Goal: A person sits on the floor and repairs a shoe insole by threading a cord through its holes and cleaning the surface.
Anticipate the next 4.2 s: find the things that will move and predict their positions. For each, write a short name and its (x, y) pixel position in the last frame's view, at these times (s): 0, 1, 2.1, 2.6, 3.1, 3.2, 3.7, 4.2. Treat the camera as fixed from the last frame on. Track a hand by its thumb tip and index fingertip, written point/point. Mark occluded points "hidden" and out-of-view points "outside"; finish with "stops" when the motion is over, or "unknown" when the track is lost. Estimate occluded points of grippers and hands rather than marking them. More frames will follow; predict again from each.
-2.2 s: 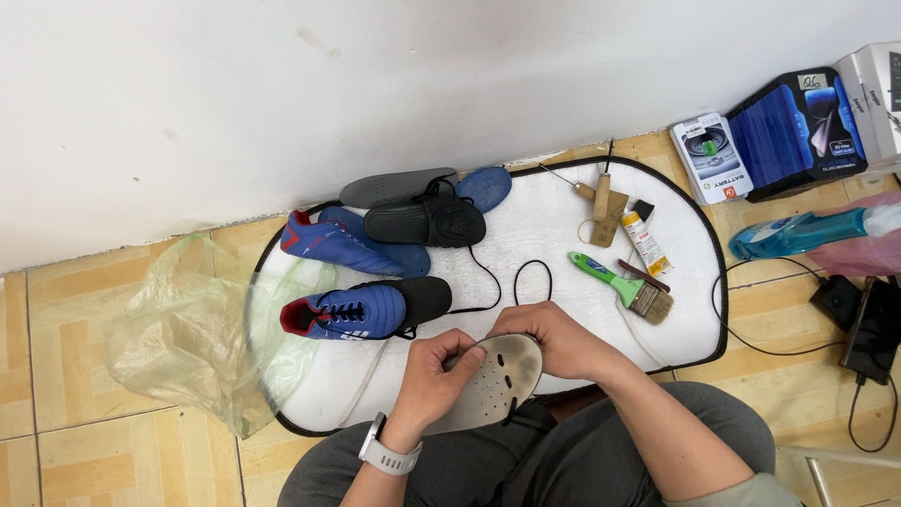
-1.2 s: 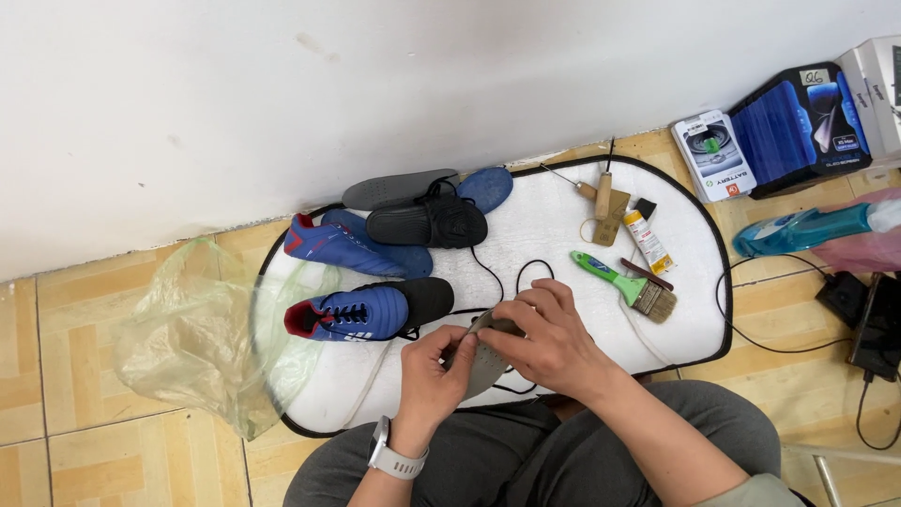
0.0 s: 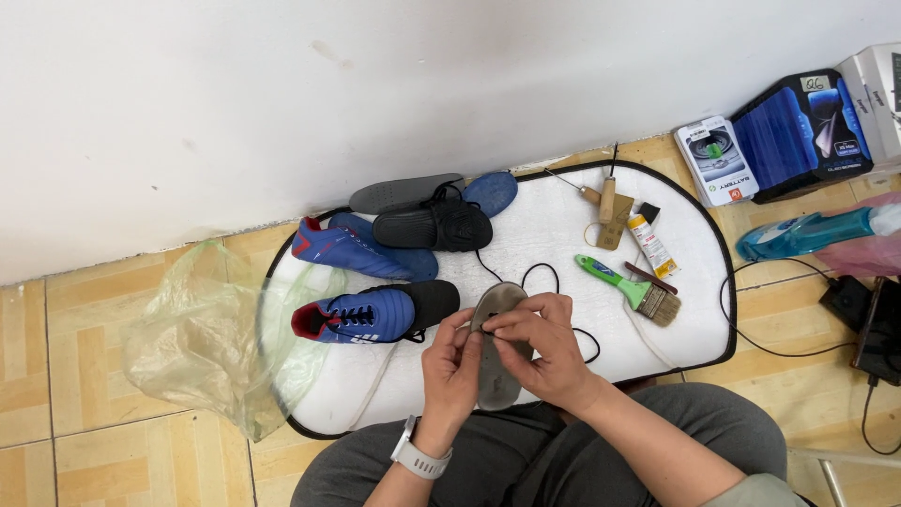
grey-beige perforated insole: (498, 352) (533, 381) (502, 295) (506, 295) (527, 304) (531, 303) (530, 298) (538, 342)
black cord: (542, 269) (546, 269) (562, 313) (560, 303) (533, 275) (532, 276) (541, 266) (537, 284)
left hand: (479, 334)/(480, 314) (487, 331)/(489, 331) (479, 333)/(475, 314) (481, 336)/(482, 326) (501, 341)/(502, 319) (502, 340)/(505, 321) (491, 333)/(496, 317) (494, 345)/(501, 334)
right hand: (497, 341)/(496, 338) (498, 344)/(481, 362) (501, 331)/(497, 326) (499, 332)/(497, 328) (516, 333)/(514, 326) (516, 328)/(527, 323) (507, 334)/(509, 329) (574, 289)/(557, 278)

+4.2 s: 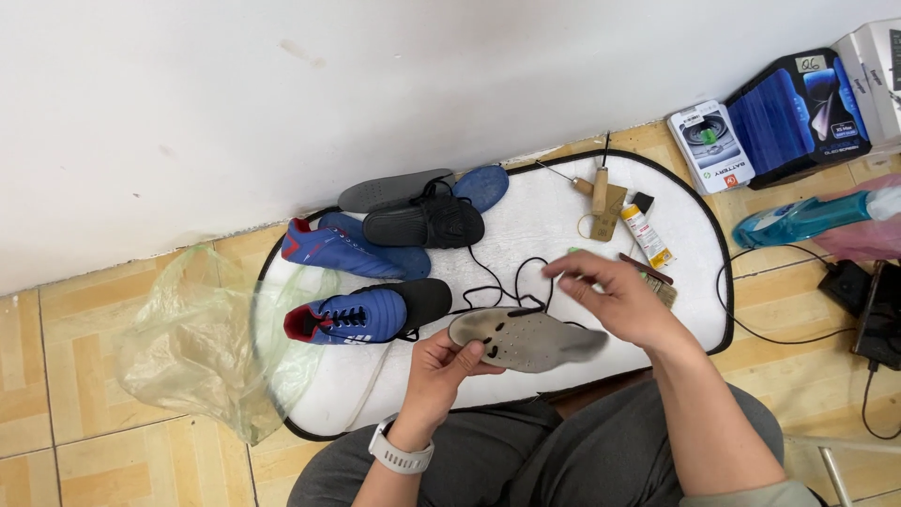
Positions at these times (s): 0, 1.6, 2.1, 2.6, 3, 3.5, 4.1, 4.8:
grey-beige perforated insole: (527, 341) (402, 317) (348, 321) (343, 320) (397, 403) (484, 387) (495, 422) (470, 330)
black cord: (524, 282) (524, 281) (534, 278) (542, 274) (509, 331) (518, 359) (535, 313) (525, 300)
left hand: (482, 345)/(490, 333) (371, 313)/(367, 301) (304, 320)/(304, 315) (306, 319)/(306, 313) (390, 358)/(388, 368) (448, 352)/(462, 348) (491, 386)/(512, 387) (420, 299)/(436, 284)
right hand: (561, 286)/(544, 275) (632, 290)/(608, 270) unknown

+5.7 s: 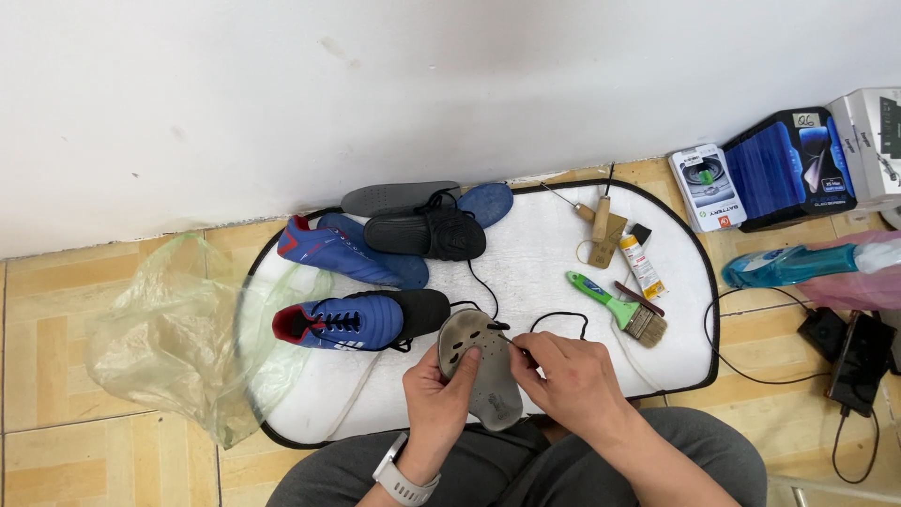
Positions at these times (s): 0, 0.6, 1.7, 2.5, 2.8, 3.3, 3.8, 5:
grey-beige perforated insole: (483, 368) (485, 370) (492, 390) (491, 406) (498, 407) (501, 440) (477, 425) (480, 441)
black cord: (553, 314) (554, 312) (541, 406) (548, 406) (551, 405) (511, 365) (533, 394) (499, 354)
left hand: (475, 350)/(478, 347) (482, 358)/(483, 336) (492, 368)/(489, 353) (492, 373)/(491, 360) (497, 377)/(499, 365) (509, 409)/(514, 395) (485, 383)/(485, 371) (492, 401)/(495, 390)
right hand: (516, 344)/(519, 345) (509, 345)/(521, 362) (516, 359)/(499, 356) (518, 368)/(510, 368) (516, 361)/(513, 363) (513, 321)/(512, 323) (506, 359)/(488, 353) (505, 338)/(501, 343)

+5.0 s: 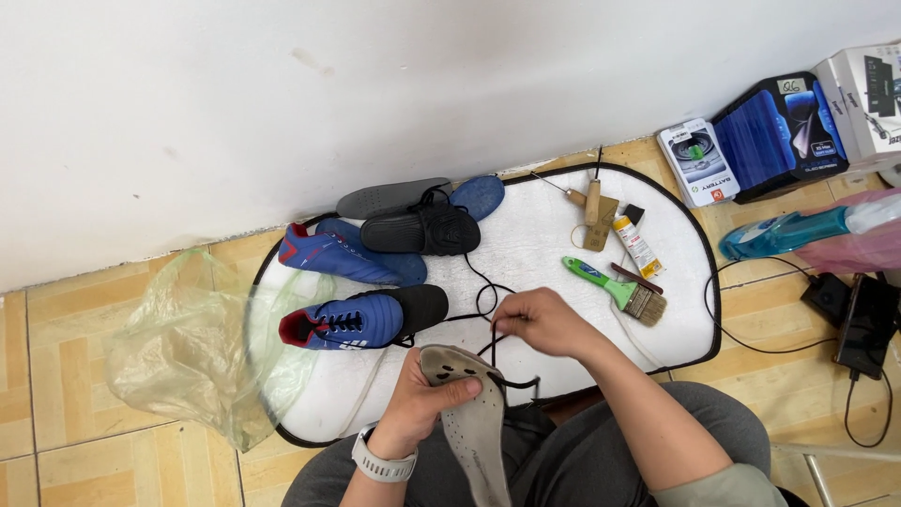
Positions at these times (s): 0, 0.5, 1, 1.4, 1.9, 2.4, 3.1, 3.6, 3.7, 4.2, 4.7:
grey-beige perforated insole: (474, 422) (466, 409) (471, 412) (471, 420) (329, 367) (405, 359) (442, 368) (463, 386) (464, 386) (446, 391) (471, 395)
black cord: (494, 341) (494, 335) (503, 309) (502, 303) (508, 281) (526, 280) (523, 277) (540, 267) (539, 268) (528, 278) (553, 276)
left hand: (483, 383)/(487, 373) (470, 365)/(468, 352) (477, 374)/(474, 365) (481, 375)/(483, 363) (316, 335)/(300, 322) (393, 326)/(387, 318) (439, 337)/(434, 325) (459, 341)/(461, 335) (460, 342)/(464, 338) (437, 353)/(448, 352) (469, 357)/(474, 359)
right hand: (499, 324)/(496, 330) (507, 342)/(477, 325) (522, 319)/(505, 311) (511, 331)/(484, 341) (596, 269)/(591, 254) (502, 350)/(490, 348) (489, 336)/(489, 339) (492, 335)/(482, 333) (491, 334)/(482, 335) (509, 375)/(507, 379) (491, 351)/(484, 359)

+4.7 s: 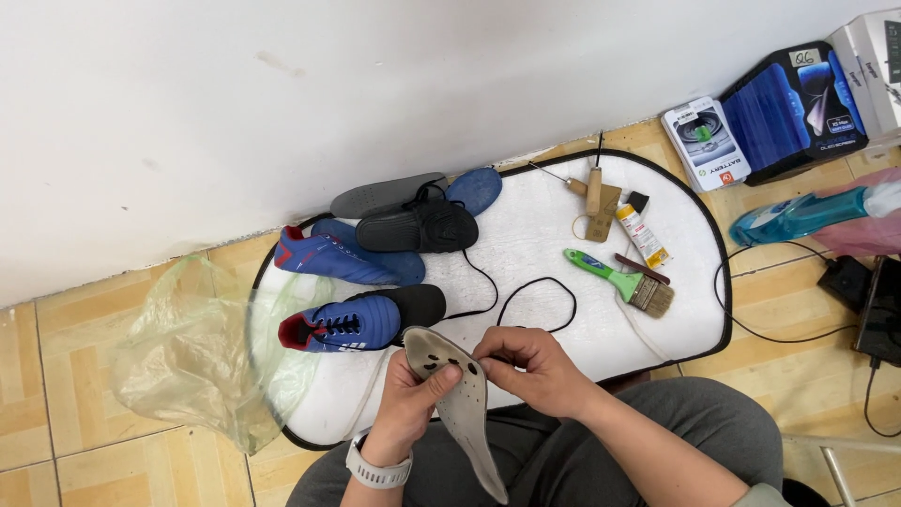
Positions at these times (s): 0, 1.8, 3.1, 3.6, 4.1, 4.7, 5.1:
grey-beige perforated insole: (460, 406) (427, 348) (458, 367) (420, 338) (360, 323) (363, 326) (374, 324)
black cord: (542, 280) (537, 350) (568, 359) (504, 406) (604, 335) (549, 253) (552, 254)
left hand: (457, 367)/(463, 367) (416, 321)/(413, 326) (449, 340)/(447, 330) (399, 308)/(394, 302) (339, 305)/(325, 301) (340, 303)/(322, 294) (351, 300)/(339, 289)
right hand: (479, 360)/(472, 369) (740, 306)/(750, 300) (464, 344)/(475, 346) outside (814, 370)/(833, 324) (587, 355)/(573, 353) (616, 375)/(620, 369)

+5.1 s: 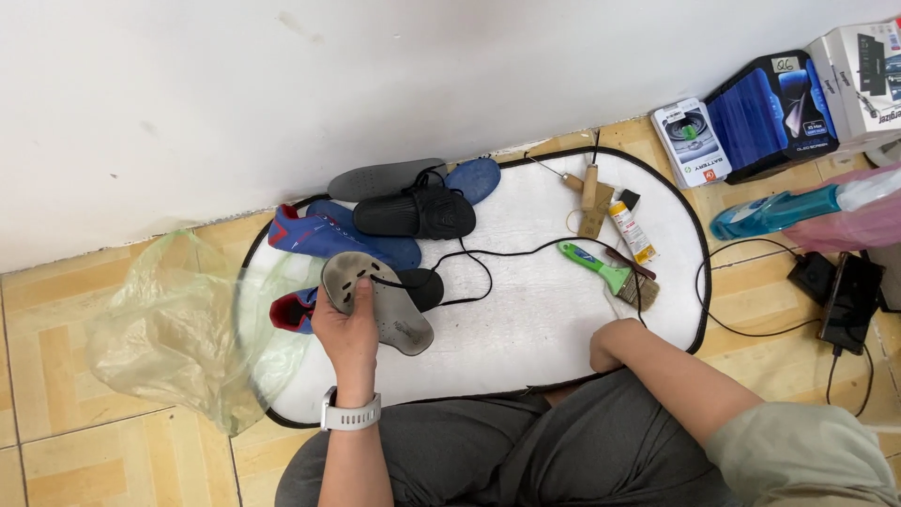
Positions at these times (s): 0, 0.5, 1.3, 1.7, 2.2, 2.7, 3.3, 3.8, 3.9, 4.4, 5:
grey-beige perforated insole: (381, 303) (419, 311) (437, 315) (461, 323) (471, 327) (477, 341) (489, 381) (485, 403) (482, 396) (479, 393) (473, 390)
black cord: (548, 245) (505, 253) (514, 253) (522, 241) (529, 238) (511, 251) (535, 358) (513, 309) (507, 310) (509, 374) (500, 381)
dark reddish-brown flat stick: (631, 263) (549, 300) (553, 290) (558, 279) stops
left hand: (361, 277)/(346, 266) (393, 301)/(383, 272) (415, 296)/(413, 270) (447, 310)/(446, 296) (463, 321)/(465, 300) (467, 325)/(474, 310) (487, 341)/(488, 322) (483, 360)/(490, 349) (480, 356)/(483, 349) (479, 354)/(484, 346) (474, 348)/(479, 334)
right hand: (608, 361)/(610, 357) (562, 287)/(559, 290) (529, 308)/(530, 302) (489, 322)/(482, 312) (484, 315)/(481, 311) (518, 285)/(505, 277) (494, 331)/(473, 325) (549, 265)/(552, 268) (554, 266)/(543, 256) (498, 306)/(494, 314) (483, 346)/(471, 347)

